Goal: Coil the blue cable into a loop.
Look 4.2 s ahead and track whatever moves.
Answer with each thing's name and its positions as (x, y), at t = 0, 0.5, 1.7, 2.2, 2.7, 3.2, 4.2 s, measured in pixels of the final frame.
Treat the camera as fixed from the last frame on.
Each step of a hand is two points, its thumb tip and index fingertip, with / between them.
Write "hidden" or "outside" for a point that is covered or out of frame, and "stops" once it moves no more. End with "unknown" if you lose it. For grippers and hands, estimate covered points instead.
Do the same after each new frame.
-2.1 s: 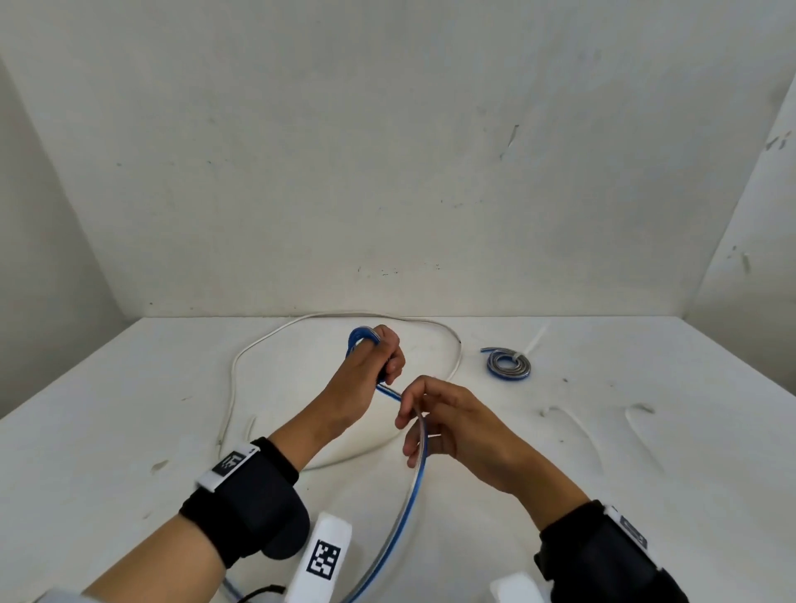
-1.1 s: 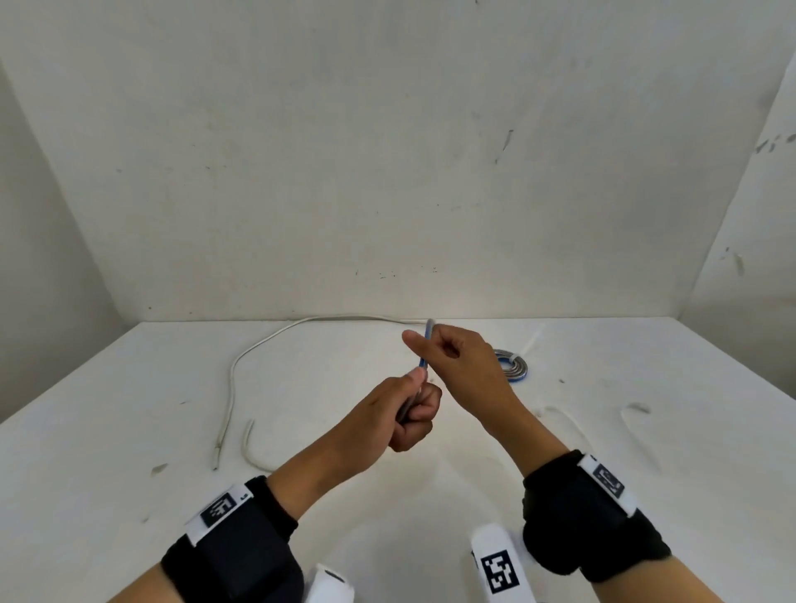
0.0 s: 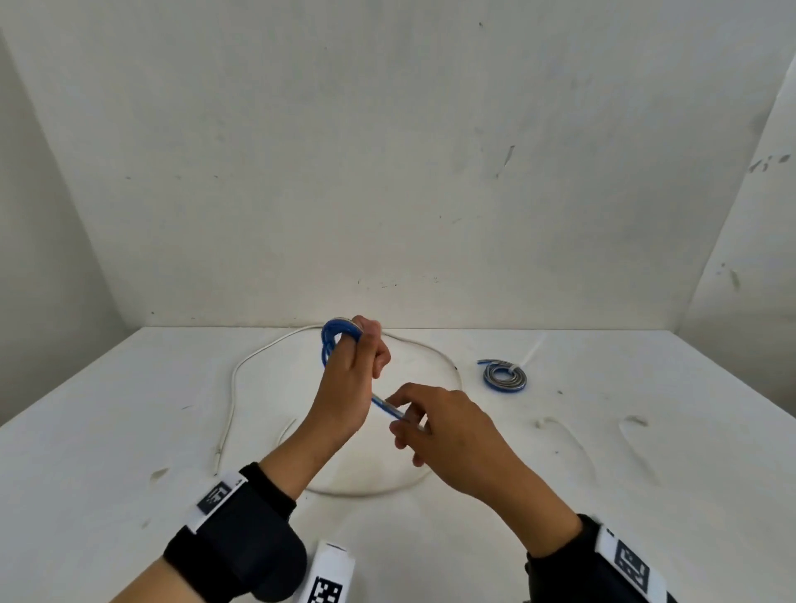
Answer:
blue cable: (342, 338) (372, 369) (406, 405) (395, 387) (391, 380) (402, 406) (414, 438)
left hand: (373, 322)/(375, 359) (398, 362)/(416, 397) (414, 367)/(406, 431) (389, 351)/(385, 412) (371, 355)/(396, 410) (370, 372)/(407, 413) (406, 384)/(421, 413)
right hand: (392, 418)/(385, 405) (414, 386)/(390, 381) (421, 357)/(405, 363) (420, 389)/(423, 419) (417, 383)/(414, 419) (418, 382)/(427, 415) (420, 412)/(434, 434)

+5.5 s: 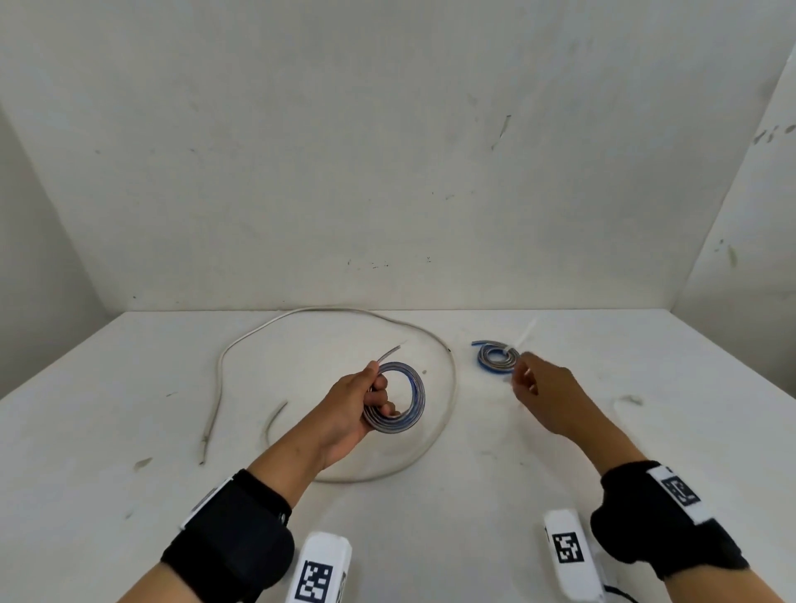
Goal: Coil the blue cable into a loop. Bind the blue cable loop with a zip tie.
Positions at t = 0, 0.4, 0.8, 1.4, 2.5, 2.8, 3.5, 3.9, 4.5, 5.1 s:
blue cable: (396, 398) (394, 374) (401, 376) (404, 387) (405, 409) (402, 411) (404, 410) (411, 427) stops
white zip tie: hidden (435, 384) (427, 377) (428, 372) (414, 365) (414, 370) (415, 380) (422, 386) (432, 393) (428, 393)
left hand: (372, 360)/(378, 387) (367, 346)/(378, 373) (376, 348)/(385, 379) (374, 346)/(397, 384) (399, 368)/(417, 387) (399, 372)/(415, 391) (402, 373)/(409, 398) (412, 375)/(425, 409) (413, 369)/(435, 394) (406, 359)/(402, 395)
right hand: (519, 384)/(518, 385) (474, 368)/(466, 366) (472, 356)/(472, 356) (453, 369)/(457, 371) (424, 349)/(419, 347) (419, 359)/(415, 355) (411, 365)/(411, 363) (423, 360)/(425, 368) (431, 352)/(439, 363) (426, 355)/(432, 365)

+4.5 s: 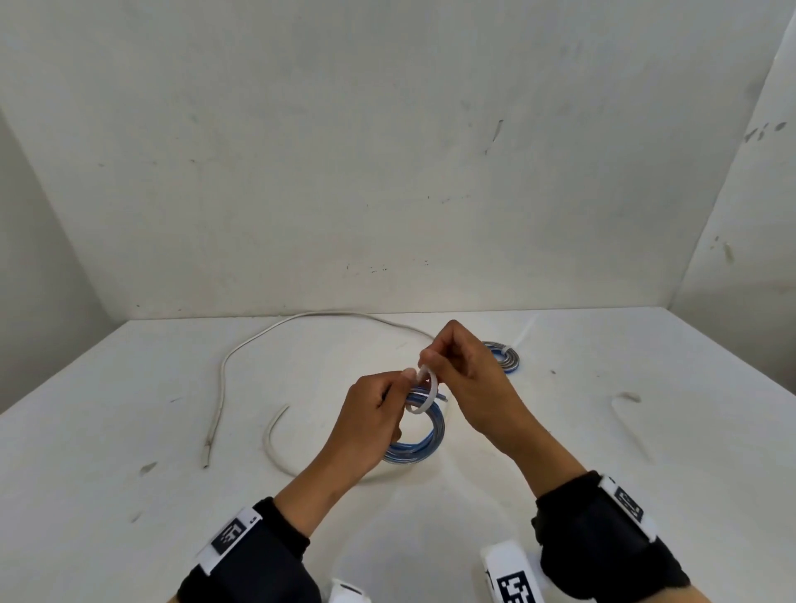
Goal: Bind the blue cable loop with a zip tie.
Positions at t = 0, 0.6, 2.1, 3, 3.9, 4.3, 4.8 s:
blue cable: (414, 428) (410, 425) (428, 432) (424, 433) (415, 383) (423, 388) (423, 388)
white zip tie: (427, 392) (421, 391) (448, 372) (439, 371) (394, 340) (401, 343) (400, 341)
left hand: (409, 370)/(432, 394) (403, 360)/(400, 396) (427, 367)/(408, 400) (408, 364)/(406, 399) (377, 352)/(392, 371) (385, 359)/(399, 376) (384, 360)/(400, 376)
right hand: (427, 353)/(435, 363) (421, 356)/(427, 366) (430, 362)/(441, 378) (430, 367)/(443, 383) (429, 393)/(438, 406) (442, 396)/(440, 389) (436, 390)/(432, 387)

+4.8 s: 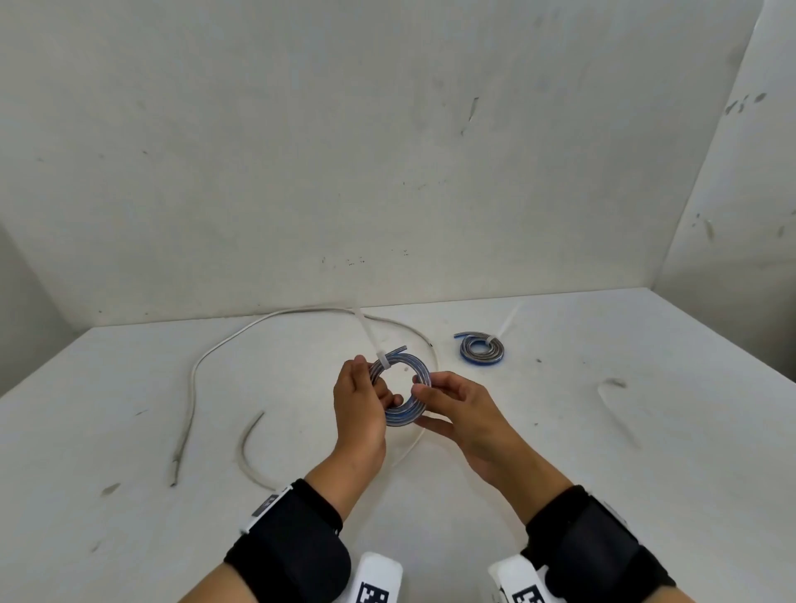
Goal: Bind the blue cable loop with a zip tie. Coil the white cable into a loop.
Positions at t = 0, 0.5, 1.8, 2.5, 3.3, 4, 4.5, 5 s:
blue cable: (400, 389) (447, 363) (442, 357) stops
white cable: (361, 313) (361, 313) (395, 332) (337, 328) (330, 326) (327, 335) (356, 371) (332, 384)
white zip tie: (374, 341) (429, 331) (429, 323) stops
left hand: (360, 359)/(377, 377) (415, 386)/(412, 393) (344, 314)/(332, 293) (362, 340)/(376, 376) (396, 385)/(372, 380) (370, 335)/(361, 383) (350, 340)/(377, 391) (403, 390)/(410, 427)
right hand: (416, 389)/(412, 385) (466, 358)/(484, 364) (357, 382)/(350, 417) (388, 309)/(405, 355) (382, 355)/(375, 414) (370, 341)/(410, 403) (389, 339)/(396, 383) (418, 309)/(390, 313)

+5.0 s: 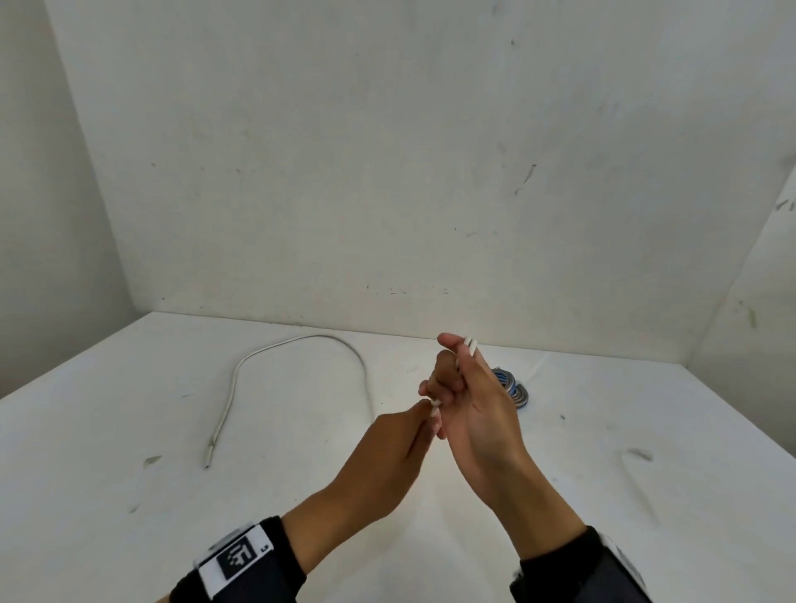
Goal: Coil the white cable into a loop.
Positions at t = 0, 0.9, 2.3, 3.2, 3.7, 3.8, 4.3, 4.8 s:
white cable: (371, 400) (399, 408) (418, 398) (457, 387) (416, 429) (418, 428) (435, 404) (472, 387)
left hand: (438, 417)/(441, 452) (409, 359)/(414, 379) (416, 380)/(416, 386) (444, 449)/(433, 457) (427, 371)/(406, 379) (423, 358)/(399, 376) (402, 366)/(390, 409) (450, 459)/(438, 465)
right hand: (465, 345)/(440, 344) (413, 400)/(423, 449) (427, 391)/(425, 439) (466, 358)/(439, 379) (428, 403)/(416, 458) (433, 400)/(414, 453) (474, 370)/(440, 417) (470, 370)/(459, 390)

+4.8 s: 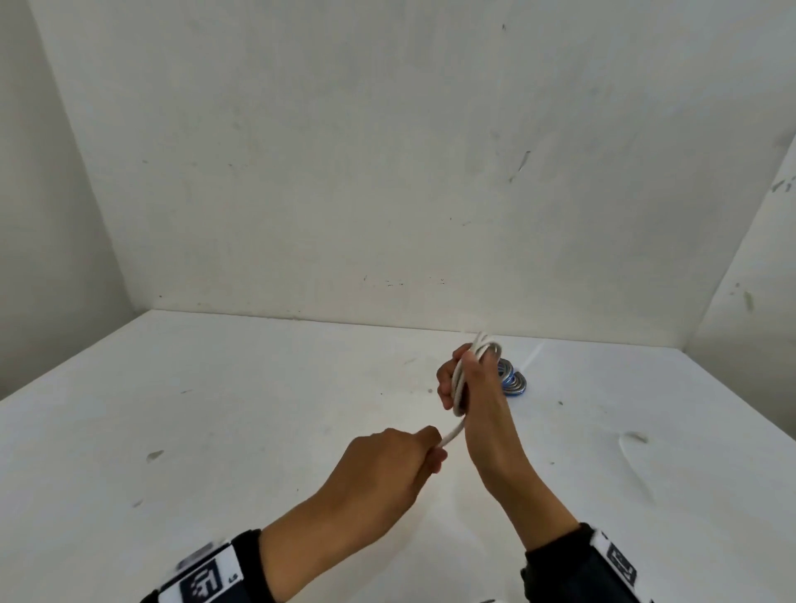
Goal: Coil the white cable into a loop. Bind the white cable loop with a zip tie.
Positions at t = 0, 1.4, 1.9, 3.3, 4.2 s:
white cable: (468, 373) (417, 421) (438, 431) (417, 428) (385, 380)
white zip tie: (628, 463) (628, 463) (628, 463) hidden (422, 389)
left hand: (447, 445)/(437, 451) (403, 353)/(413, 388) (409, 382)/(447, 416) (386, 390)/(397, 419) (351, 346)/(374, 374)
right hand: (465, 356)/(455, 377) (438, 390)/(410, 449) (471, 389)/(437, 428) (586, 428)/(584, 420) (434, 381)/(427, 369)

